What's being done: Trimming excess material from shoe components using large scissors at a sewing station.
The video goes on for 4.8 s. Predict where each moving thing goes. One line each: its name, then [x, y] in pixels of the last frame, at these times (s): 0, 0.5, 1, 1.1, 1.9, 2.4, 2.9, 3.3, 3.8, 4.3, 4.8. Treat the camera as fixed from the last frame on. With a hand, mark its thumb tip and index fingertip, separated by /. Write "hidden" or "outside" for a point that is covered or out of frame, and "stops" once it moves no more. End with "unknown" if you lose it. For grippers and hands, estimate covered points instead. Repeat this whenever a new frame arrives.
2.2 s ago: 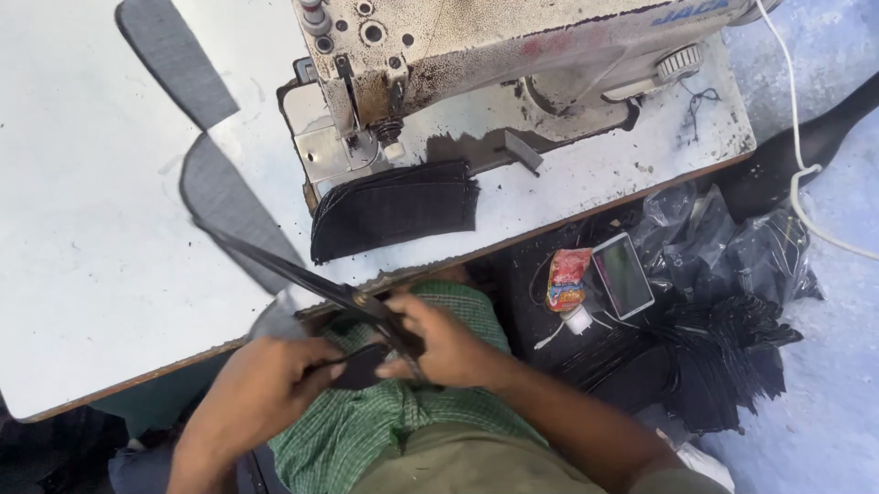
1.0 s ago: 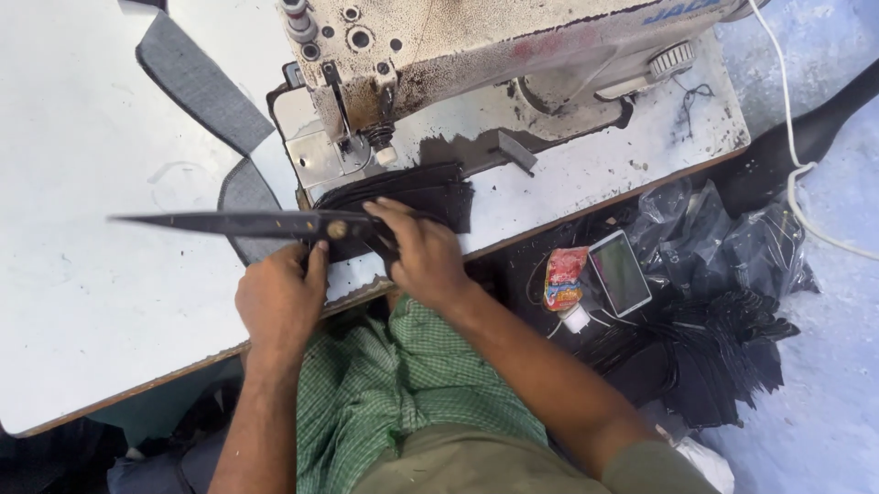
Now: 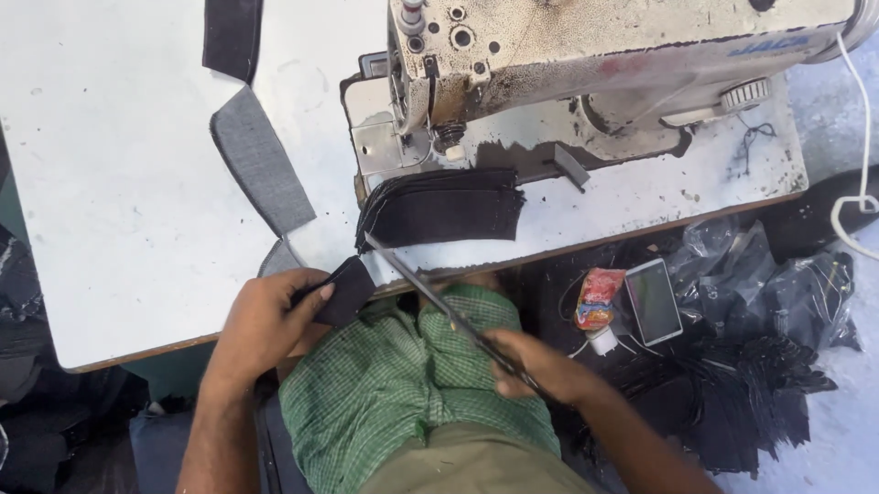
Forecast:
large black scissors: [450, 316] [438, 310] [390, 235] [455, 210] [328, 183] [344, 173] [450, 329] [430, 310] [379, 236] [504, 161] [346, 207]
curved black and gray fabric piece: [334, 292] [331, 301] [370, 325] [380, 308] [421, 213] [414, 218] [439, 211] [439, 211] [439, 211] hidden hidden
curved black and gray fabric piece: [261, 162] [261, 162] [298, 193] [267, 223] [305, 217] [330, 285] [339, 288] [328, 305] [359, 316] [430, 223] [435, 208]
curved black and gray fabric piece: [231, 38] [231, 38] [231, 38] [231, 38] [231, 38] [231, 38] [231, 38] [231, 38] [313, 179] [341, 280] [362, 272]
left hand: [331, 292]/[327, 284] [323, 307]/[320, 300] [338, 333]/[340, 315] [317, 330]/[309, 316] [367, 220]/[346, 243] [325, 286]/[316, 279] [331, 285]/[326, 276] [320, 306]/[313, 308] [309, 336]/[322, 309] [357, 271]/[353, 268] [355, 236]/[343, 239]
right hand: [496, 393]/[477, 342] [470, 378]/[461, 338] [415, 343]/[419, 282] [450, 306]/[470, 257] [422, 220]/[406, 177] [405, 219]/[415, 175] [488, 403]/[471, 353] [464, 382]/[458, 341] [408, 346]/[412, 283] [495, 223]/[530, 195] [442, 231]/[427, 187]

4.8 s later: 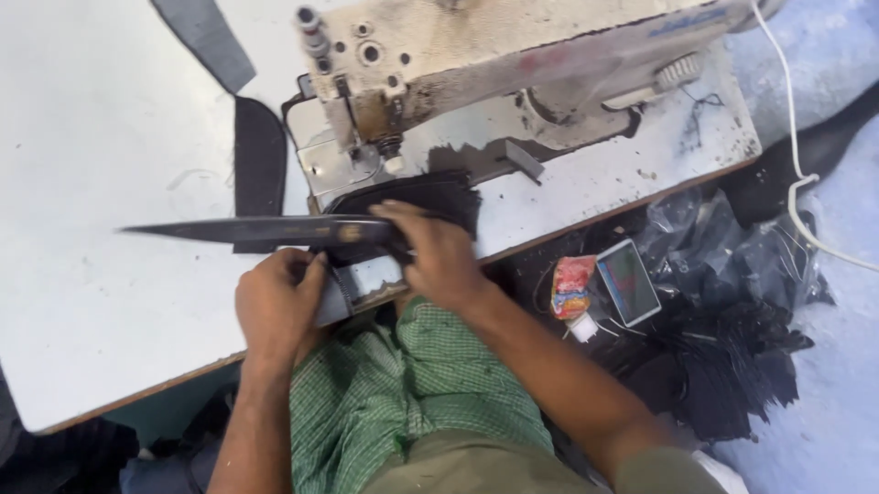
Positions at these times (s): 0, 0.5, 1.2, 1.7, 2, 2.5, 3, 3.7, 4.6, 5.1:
large black scissors: [309, 231] [275, 215] [428, 320] [423, 318] [420, 312] [275, 299] [439, 211] [379, 205] [278, 215] [426, 336]
curved black and gray fabric piece: [327, 295] [298, 305] [294, 305] [290, 308] [287, 308] [318, 354] [400, 292] [396, 230] [388, 235] [362, 232]
curved black and gray fabric piece: [258, 172] [258, 172] [258, 172] [258, 172] [258, 172] [258, 172] [302, 295] [323, 290] [291, 303] [286, 306]
left hand: [324, 258]/[313, 262] [311, 315]/[292, 284] [309, 308]/[294, 289] [308, 311]/[300, 291] [297, 319]/[291, 306] [295, 370]/[301, 330] [320, 365]/[313, 337] [319, 245]/[310, 258] [293, 310]/[291, 295] [295, 305]/[303, 300]
right hand: [410, 243]/[387, 202] [384, 242]/[347, 196] [473, 392]/[454, 336] [466, 386]/[447, 340] [463, 383]/[445, 336] [352, 381]/[344, 324] [464, 275]/[477, 233] [464, 215]/[454, 182] [383, 233]/[351, 190] [470, 412]/[453, 365]

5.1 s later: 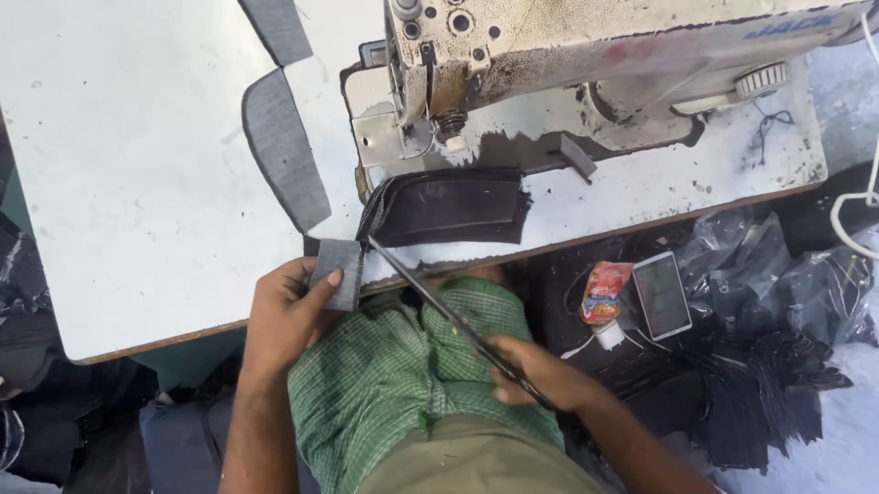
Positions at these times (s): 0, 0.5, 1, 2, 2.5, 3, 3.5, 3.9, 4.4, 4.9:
large black scissors: [456, 321] [440, 322] [351, 278] [524, 178] [458, 165] [348, 169] [351, 173] [353, 164] stops
curved black and gray fabric piece: [334, 274] [334, 277] [361, 330] [441, 243] [436, 208] [418, 215] [423, 217] [416, 220] [412, 216] [404, 215]
curved black and gray fabric piece: [284, 148] [284, 148] [284, 148] [284, 148] [296, 210] [315, 198] [325, 203] [336, 202] [333, 201] [318, 200]
left hand: [335, 274]/[341, 271] [334, 281]/[337, 279] [370, 363]/[378, 334] [370, 282]/[349, 224] [374, 216]/[356, 208] [369, 199]/[350, 194] [373, 214]/[360, 211] [371, 208]/[356, 209] [358, 210]/[342, 213] [345, 218]/[330, 223]
right hand: [494, 402]/[479, 354] [475, 388]/[463, 361] [393, 362]/[393, 310] [524, 236]/[550, 202] [519, 220]/[527, 181] [444, 215]/[426, 167] [446, 221]/[431, 169] [437, 216]/[435, 165] [419, 210]/[432, 168] [434, 211]/[428, 166]

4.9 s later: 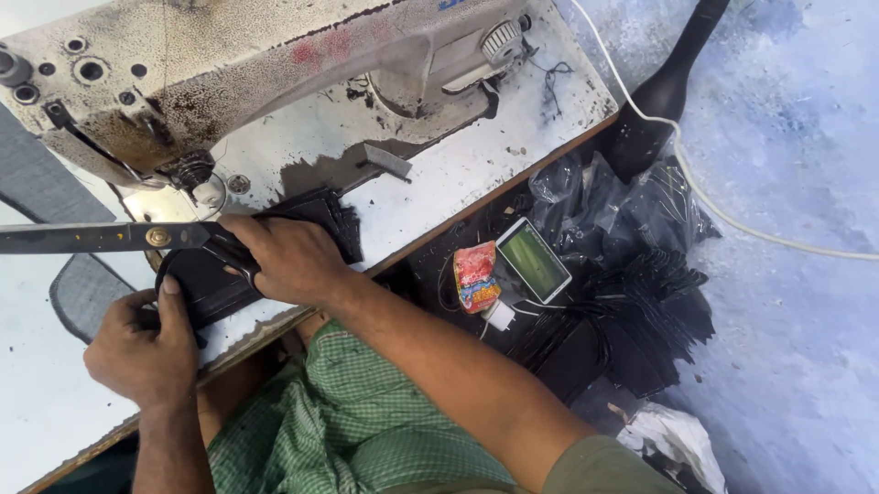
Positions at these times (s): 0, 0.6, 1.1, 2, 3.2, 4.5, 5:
large black scissors: [130, 237] [129, 238] [132, 246] [132, 250] [133, 249] [129, 253] [223, 331]
curved black and gray fabric piece: [227, 274] [221, 276] [221, 281] [216, 286] [216, 285] [239, 282] [277, 266]
curved black and gray fabric piece: [91, 299] [95, 302] [100, 301] [103, 303] [111, 302] [186, 381] [197, 378]
left hand: [169, 299]/[157, 310] [165, 300]/[155, 311] [160, 310]/[149, 321] [162, 313]/[150, 318] [159, 313]/[150, 318] [162, 380]/[151, 380] [170, 373]/[165, 371]
right hand: [259, 259]/[226, 217] [258, 260]/[223, 216] [253, 264]/[216, 222] [257, 269]/[213, 220] [252, 263]/[215, 224] [258, 271]/[216, 221] [310, 406]/[291, 348]

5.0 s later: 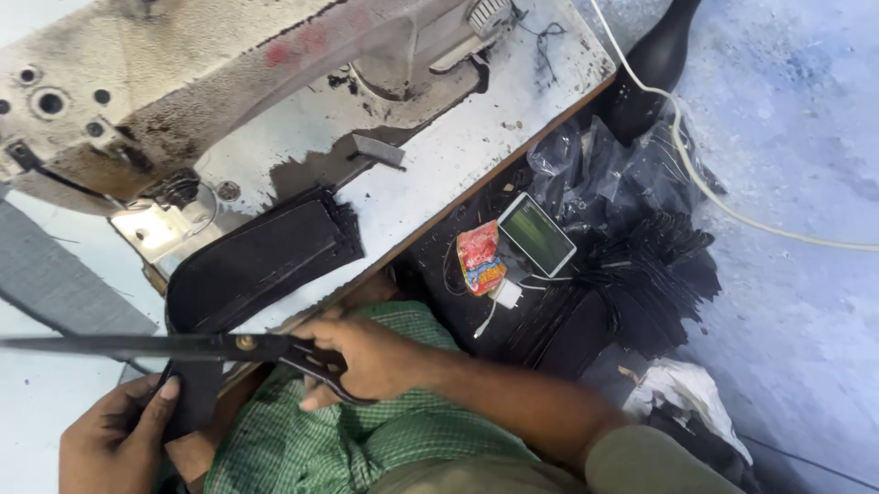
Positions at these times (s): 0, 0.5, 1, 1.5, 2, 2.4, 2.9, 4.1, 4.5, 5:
large black scissors: [213, 344] [213, 387] [208, 394] [237, 385] [337, 371] [355, 383] [321, 367] [284, 209] [138, 309] [126, 294]
curved black and gray fabric piece: [190, 395] [198, 372] [201, 372] [200, 378] [182, 391] [166, 397] [155, 404] [235, 280] [243, 295] [231, 299]
curved black and gray fabric piece: [69, 285] [69, 285] [69, 285] [69, 285] [69, 285] [69, 285] [69, 285] [114, 325] [122, 332] [184, 404]
left hand: [170, 389]/[166, 387] [174, 397]/[172, 387] [177, 393]/[167, 392] [170, 405]/[169, 396] [171, 390]/[175, 386] [169, 392]/[168, 384] [177, 387]/[183, 383] [202, 309]/[194, 330] [188, 302]/[188, 328] [189, 420]/[168, 435]
right hand: [309, 411]/[286, 354] [313, 451]/[291, 382] [312, 457]/[286, 387] [338, 451]/[305, 391] [408, 440]/[383, 387] [424, 450]/[400, 395] [383, 423]/[363, 386] [351, 229]/[354, 198] [267, 273]/[230, 251] [268, 268]/[227, 244]

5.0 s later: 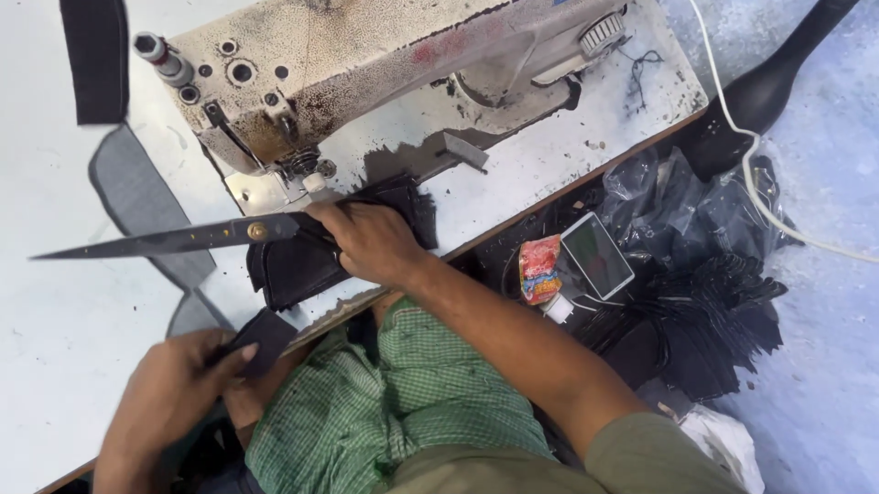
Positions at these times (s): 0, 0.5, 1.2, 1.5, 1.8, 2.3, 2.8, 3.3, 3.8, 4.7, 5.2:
large black scissors: [227, 235] [361, 297] [368, 335] [243, 311] [364, 245] [379, 168] [220, 233] [284, 245] [406, 345] [286, 315] [408, 180]
curved black and gray fabric piece: [250, 343] [264, 344] [269, 368] [277, 378] [320, 357] [346, 237] [327, 248] [343, 239] stops
curved black and gray fabric piece: [148, 206] [148, 206] [148, 206] [148, 206] [126, 326] [245, 333] [259, 334] [222, 357] [220, 365] [297, 393] [356, 310]
curved black and gray fabric piece: [96, 62] [96, 62] [96, 62] [96, 62] [96, 62] [96, 62] [96, 62] [96, 62] [96, 62] [96, 62] [240, 333]
left hand: [253, 358]/[232, 368] [248, 343]/[249, 339] [269, 377]/[262, 372] [305, 408]/[297, 381] [243, 431]/[241, 412] [281, 271]/[271, 294] [270, 282]/[262, 318] [250, 347]/[251, 344] [250, 352]/[255, 348] [299, 406]/[294, 396] [279, 397]/[267, 385]
right hand: [345, 236]/[316, 206] [411, 377]/[386, 311] [424, 396]/[415, 341] [321, 389]/[313, 334] [385, 337]/[386, 276] [415, 201]/[433, 170] [340, 246]/[301, 208] [348, 307]/[344, 244] [456, 398]/[431, 361] [351, 388]/[339, 329] [420, 266]/[438, 223]

